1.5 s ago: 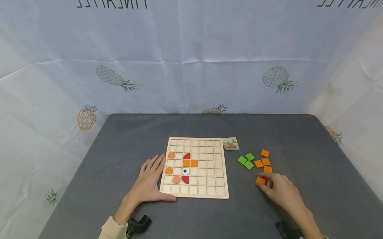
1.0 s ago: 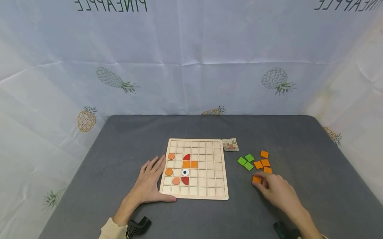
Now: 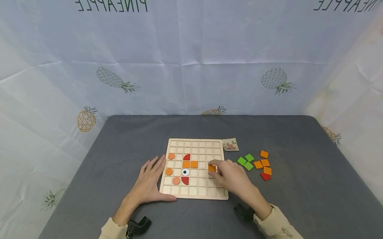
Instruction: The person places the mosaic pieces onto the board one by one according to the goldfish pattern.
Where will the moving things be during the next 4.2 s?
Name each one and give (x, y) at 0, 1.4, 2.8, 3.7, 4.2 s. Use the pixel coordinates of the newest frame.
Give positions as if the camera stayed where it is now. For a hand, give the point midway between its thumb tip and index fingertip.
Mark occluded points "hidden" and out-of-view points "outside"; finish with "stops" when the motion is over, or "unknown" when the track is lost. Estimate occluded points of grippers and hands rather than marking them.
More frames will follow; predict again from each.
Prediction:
orange square tile: (212, 169) (194, 172) stops
right hand: (209, 172) (193, 175) (219, 164) (256, 165) (258, 169)

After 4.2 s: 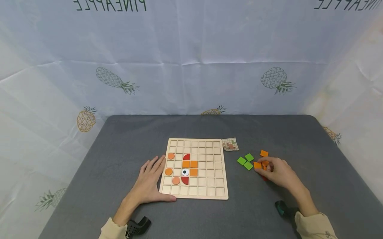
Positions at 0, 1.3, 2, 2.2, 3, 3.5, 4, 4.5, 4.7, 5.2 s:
orange square tile: (257, 165) (255, 169) (246, 169) (241, 170) (223, 175) (212, 178) (202, 179) (194, 180) stops
right hand: (258, 169) (256, 173) (246, 172) (241, 173) (222, 179) (211, 182) (200, 184) (193, 184) stops

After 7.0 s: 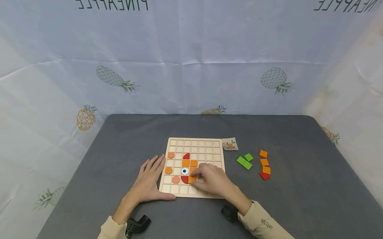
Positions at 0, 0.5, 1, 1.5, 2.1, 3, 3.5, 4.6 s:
orange square tile: (266, 170) (266, 170) (266, 170) (266, 170) (266, 170) (266, 170) (266, 169) (241, 161)
right hand: (190, 183) (196, 178) (231, 156) (259, 164) (268, 172) (268, 173) (268, 173) (242, 165)

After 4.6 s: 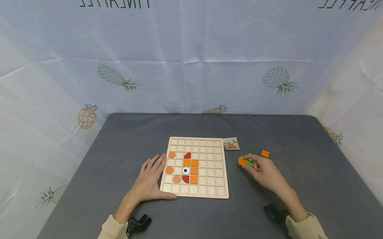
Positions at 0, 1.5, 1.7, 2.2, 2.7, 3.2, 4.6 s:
orange square tile: (242, 161) (202, 165) stops
right hand: (243, 165) (202, 168) (202, 167) (202, 166) (202, 166) (213, 162) (266, 165)

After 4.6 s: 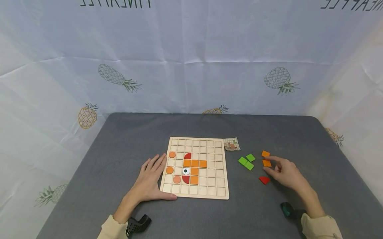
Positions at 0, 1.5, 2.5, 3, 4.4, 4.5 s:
orange square tile: (267, 163) (252, 162) (218, 165) (204, 171) stops
right hand: (267, 166) (254, 165) (218, 169) (204, 174) (256, 153) (259, 154)

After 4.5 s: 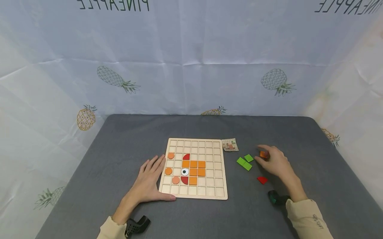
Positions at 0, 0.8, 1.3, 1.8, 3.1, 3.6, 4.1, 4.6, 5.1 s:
orange square tile: (263, 154) (264, 155) (264, 155) (255, 156) (208, 177) (201, 181) stops
right hand: (257, 154) (264, 157) (263, 158) (255, 159) (205, 181) (198, 185) (198, 184) (199, 184) (203, 183)

